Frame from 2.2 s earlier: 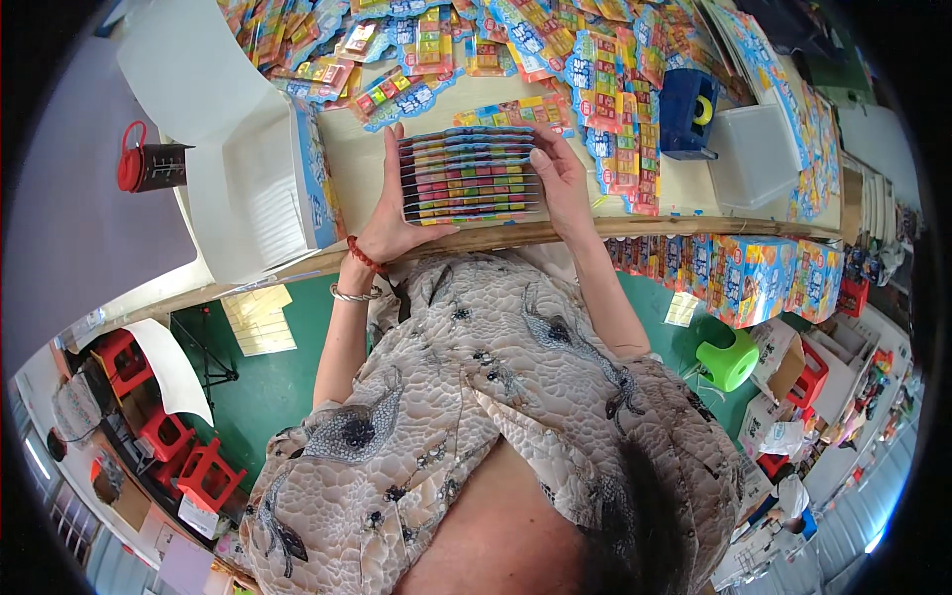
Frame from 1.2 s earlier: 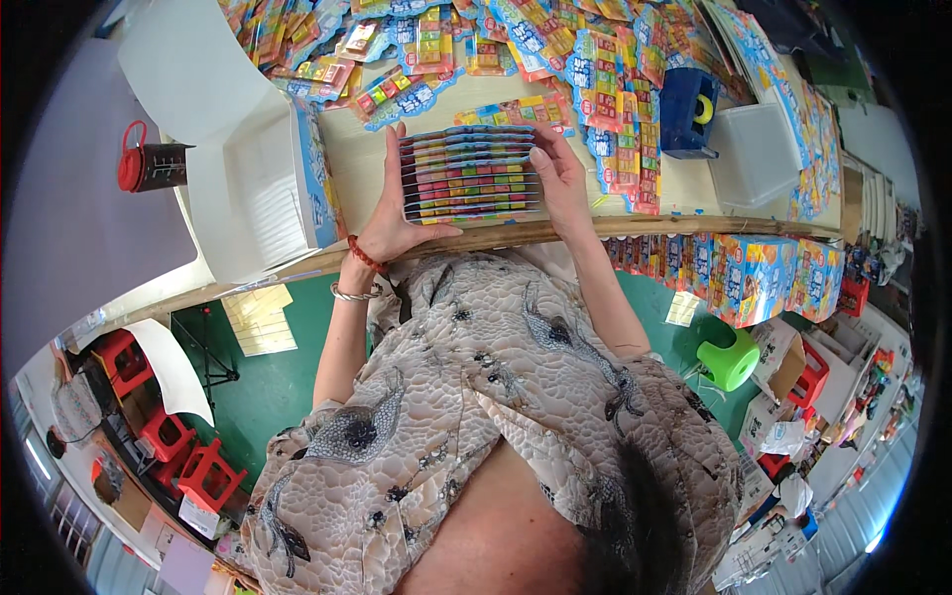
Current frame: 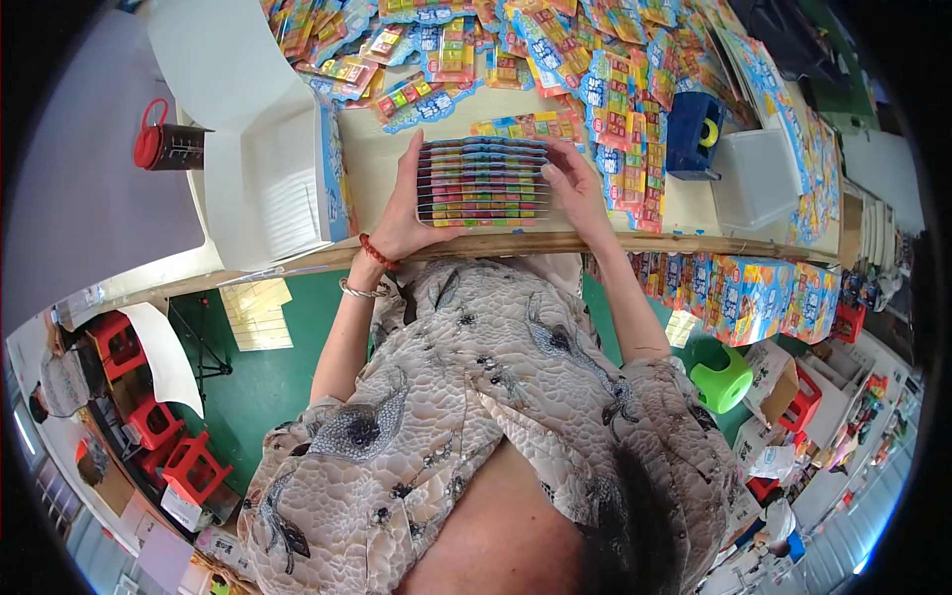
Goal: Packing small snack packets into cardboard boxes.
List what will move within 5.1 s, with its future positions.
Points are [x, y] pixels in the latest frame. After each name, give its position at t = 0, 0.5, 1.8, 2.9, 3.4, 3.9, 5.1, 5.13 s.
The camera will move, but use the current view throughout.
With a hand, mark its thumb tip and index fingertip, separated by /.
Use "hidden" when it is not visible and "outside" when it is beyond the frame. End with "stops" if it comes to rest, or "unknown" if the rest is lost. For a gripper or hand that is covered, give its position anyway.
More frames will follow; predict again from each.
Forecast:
white and blue cardboard box: [278, 181] [278, 181] [278, 181] [278, 181] [278, 181] [278, 181] [330, 108] [333, 101]
stack of colorful snack packets: [482, 181] [482, 183] [281, 176] [300, 190] [294, 199] [301, 194] [365, 148] [367, 142]
left hand: [464, 230]/[420, 132] [465, 228]/[424, 134] [276, 232]/[241, 148] [289, 237]/[271, 152] [290, 244]/[270, 167] [301, 220]/[291, 159] [352, 184]/[325, 113] [355, 178]/[329, 106]
right hand: [544, 168]/[539, 138] [531, 234]/[530, 132] [341, 208]/[317, 108] [361, 214]/[336, 128] [336, 226]/[330, 209] [343, 203]/[345, 203] [402, 88]/[390, 31] [407, 81]/[394, 26]

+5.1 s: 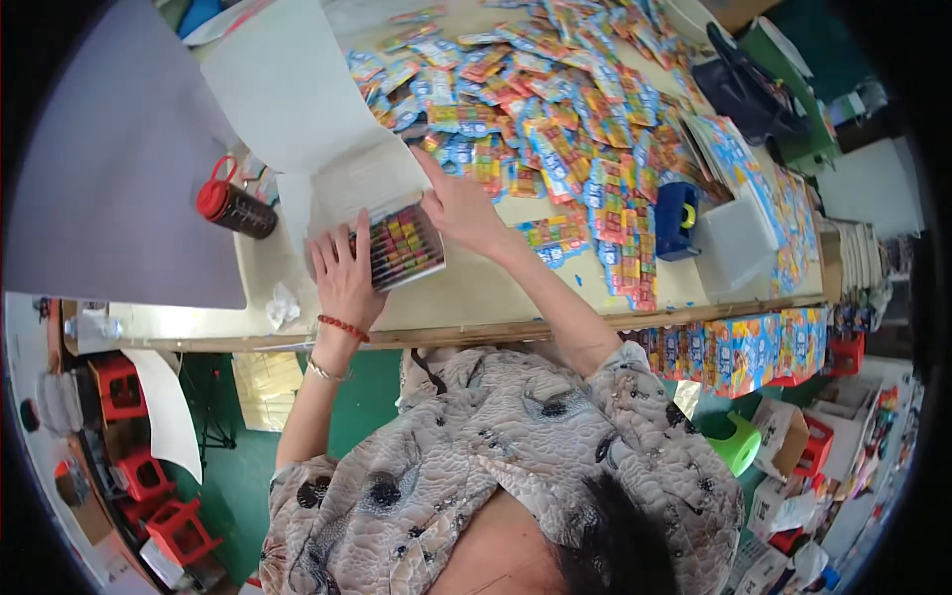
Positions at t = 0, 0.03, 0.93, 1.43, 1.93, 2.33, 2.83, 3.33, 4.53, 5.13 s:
stack of colorful snack packets: [396, 247] [397, 242] [377, 228] stops
stack of colorful snack packets: hidden hidden hidden [541, 172] [506, 222] [543, 222] [555, 216] [574, 241] [519, 294] [520, 289]
left hand: [380, 279]/[363, 212] [383, 274]/[366, 206] [541, 255]/[525, 211] [528, 201]/[500, 168] [499, 247]/[472, 233] [532, 263]/[507, 234] [548, 255]/[518, 196] [554, 275]/[551, 223] [498, 297]/[486, 248] [496, 303]/[495, 273]
right hand: [429, 196]/[420, 143] [432, 190]/[422, 139] [563, 235]/[605, 215] [599, 259]/[621, 242] [574, 243]/[590, 247] [562, 244]/[565, 240] [571, 227]/[581, 176] [622, 241]/[632, 227] [543, 256]/[541, 250] [572, 216]/[551, 172]

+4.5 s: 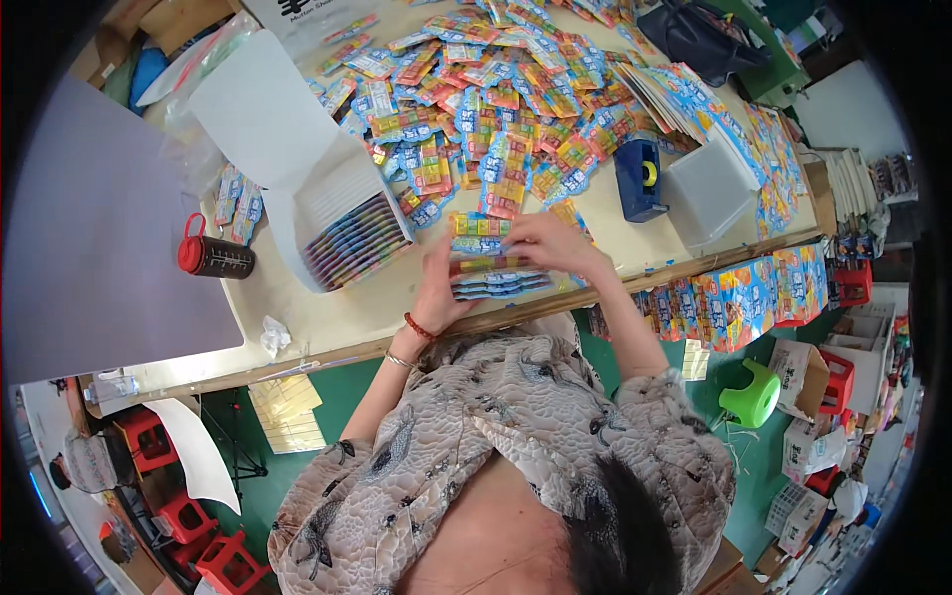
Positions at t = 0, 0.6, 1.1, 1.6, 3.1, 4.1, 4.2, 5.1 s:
stack of colorful snack packets: [500, 278] [501, 274] [499, 280] [502, 270] [499, 271] [494, 244] [495, 243] [504, 273]
left hand: [481, 285]/[461, 241] [481, 291]/[474, 263] [483, 292]/[448, 236] [484, 295]/[475, 261] [493, 298]/[456, 236] [484, 274]/[468, 229] [482, 270]/[467, 226] [489, 304]/[476, 249]
right hand: [515, 238]/[513, 233] [540, 195]/[511, 157] [507, 213]/[518, 200] [517, 185]/[487, 173] [511, 203]/[510, 204] [496, 198]/[478, 165] [502, 206]/[476, 175] [538, 91]/[560, 85]

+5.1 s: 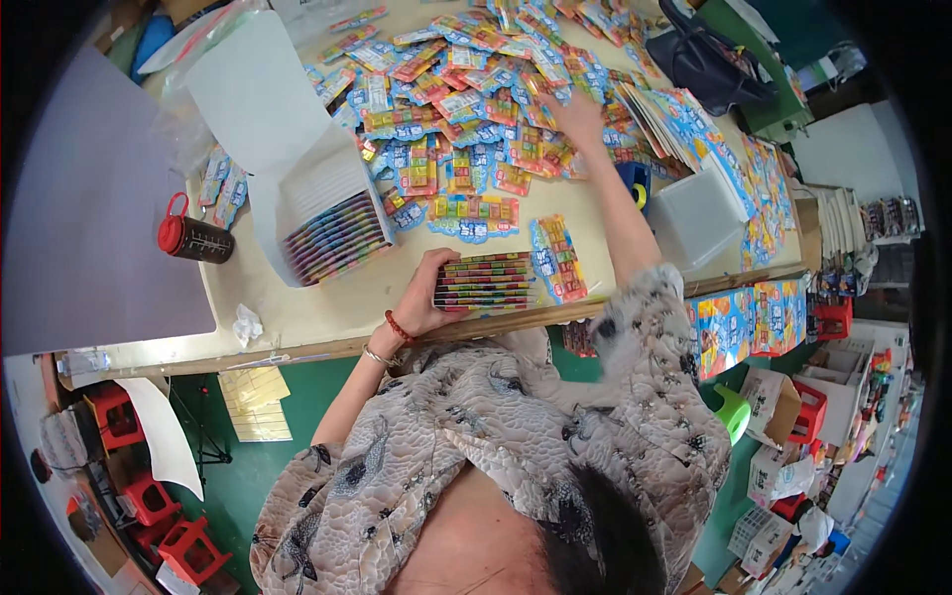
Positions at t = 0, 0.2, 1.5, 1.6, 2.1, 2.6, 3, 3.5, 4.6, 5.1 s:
left hand: [465, 311]/[458, 254] [468, 314]/[459, 258] [477, 304]/[448, 226] [481, 303]/[458, 231] [476, 303]/[454, 236] [477, 313]/[452, 239] [480, 314]/[423, 222] [463, 315]/[415, 231] stops
right hand: [538, 102]/[560, 98] [537, 113]/[567, 106] [519, 129]/[529, 111] [523, 111]/[547, 82] [508, 153]/[481, 122] [491, 175]/[489, 144] [518, 231]/[508, 228] [558, 258]/[525, 213] [520, 264]/[511, 239] [517, 263]/[510, 240]

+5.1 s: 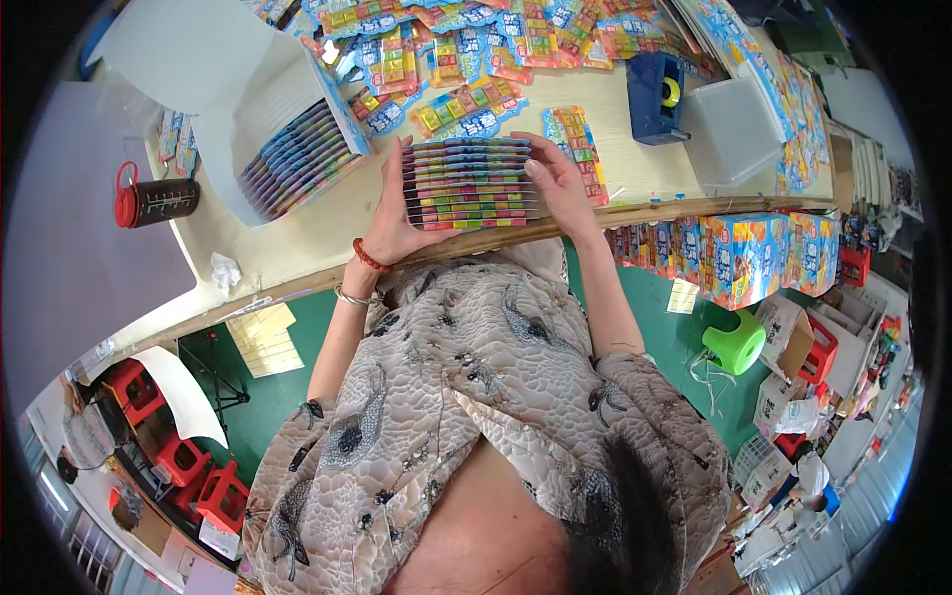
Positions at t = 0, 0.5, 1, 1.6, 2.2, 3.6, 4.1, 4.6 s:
stack of colorful snack packets: [469, 183] [470, 182] [469, 183] [469, 181] [469, 182] [455, 194] [262, 90] [279, 92]

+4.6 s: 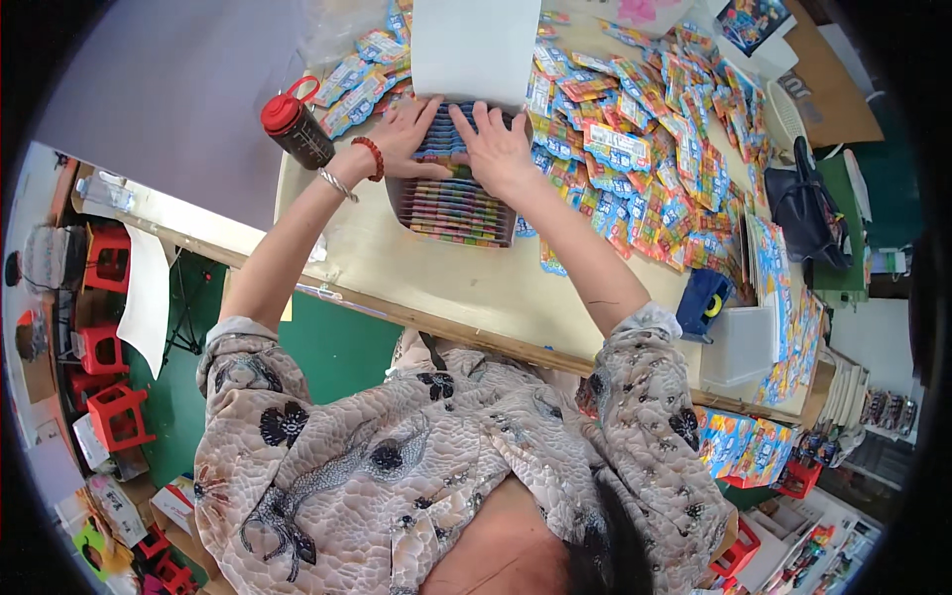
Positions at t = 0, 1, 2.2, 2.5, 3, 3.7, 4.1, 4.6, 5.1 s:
white and blue cardboard box: [455, 176] [465, 171] [550, 253] [553, 256] [554, 254] [546, 238] [544, 239] [550, 240] [563, 244]
stack of colorful snack packets: [454, 210] [459, 209] [523, 273] [524, 274] [523, 270] [514, 252] [513, 253] [518, 258] [541, 274]
stack of colorful snack packets: [454, 138] [468, 141] [574, 234] [578, 239] [578, 234] [566, 219] [564, 218] [566, 217] [570, 213]
left hand: [444, 167]/[439, 96] [405, 163]/[398, 142] [485, 242]/[499, 206] [490, 257]/[503, 215] [478, 262]/[489, 223] [519, 310]/[534, 283] [516, 322]/[532, 292] [517, 329]/[537, 301] [546, 167]/[545, 125]
right hand: [457, 155]/[455, 110] [536, 150]/[545, 108] [582, 185]/[577, 175] [520, 206]/[523, 194] [576, 193]/[582, 180] [586, 285]/[592, 283] [564, 270]/[582, 245] [592, 243]/[617, 231] [613, 220]/[639, 212]

